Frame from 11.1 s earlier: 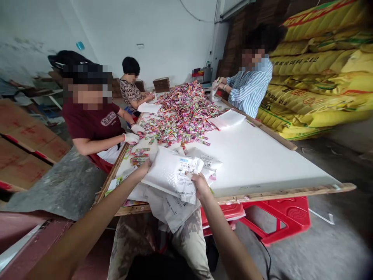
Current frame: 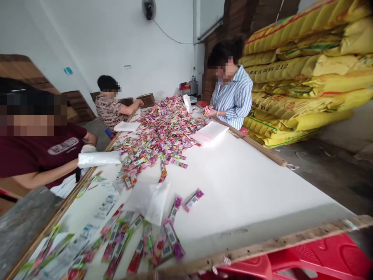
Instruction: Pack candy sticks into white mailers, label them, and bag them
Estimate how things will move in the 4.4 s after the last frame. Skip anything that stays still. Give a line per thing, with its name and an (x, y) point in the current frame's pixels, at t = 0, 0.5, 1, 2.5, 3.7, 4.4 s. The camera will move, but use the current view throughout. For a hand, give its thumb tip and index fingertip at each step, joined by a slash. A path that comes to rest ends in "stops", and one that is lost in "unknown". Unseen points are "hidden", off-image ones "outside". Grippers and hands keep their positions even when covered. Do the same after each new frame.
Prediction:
strip of shipping labels: (87, 229) (67, 256) (77, 244) stops
bunch of purple candy sticks: hidden hidden outside (191, 216) (183, 212) (170, 212)
bunch of green and pink candy sticks: (118, 237) (118, 237) (118, 237) hidden (108, 216) (69, 219)

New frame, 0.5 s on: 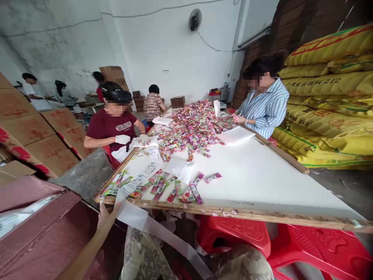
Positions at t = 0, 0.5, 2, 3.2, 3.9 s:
strip of shipping labels: (132, 186) (139, 180) stops
bunch of purple candy sticks: hidden (242, 223) (213, 181) (208, 177) (200, 172)
bunch of green and pink candy sticks: (157, 183) (157, 183) hidden (157, 169) (142, 162)
left hand: (119, 202)/(107, 201) (157, 189)/(153, 181) unknown

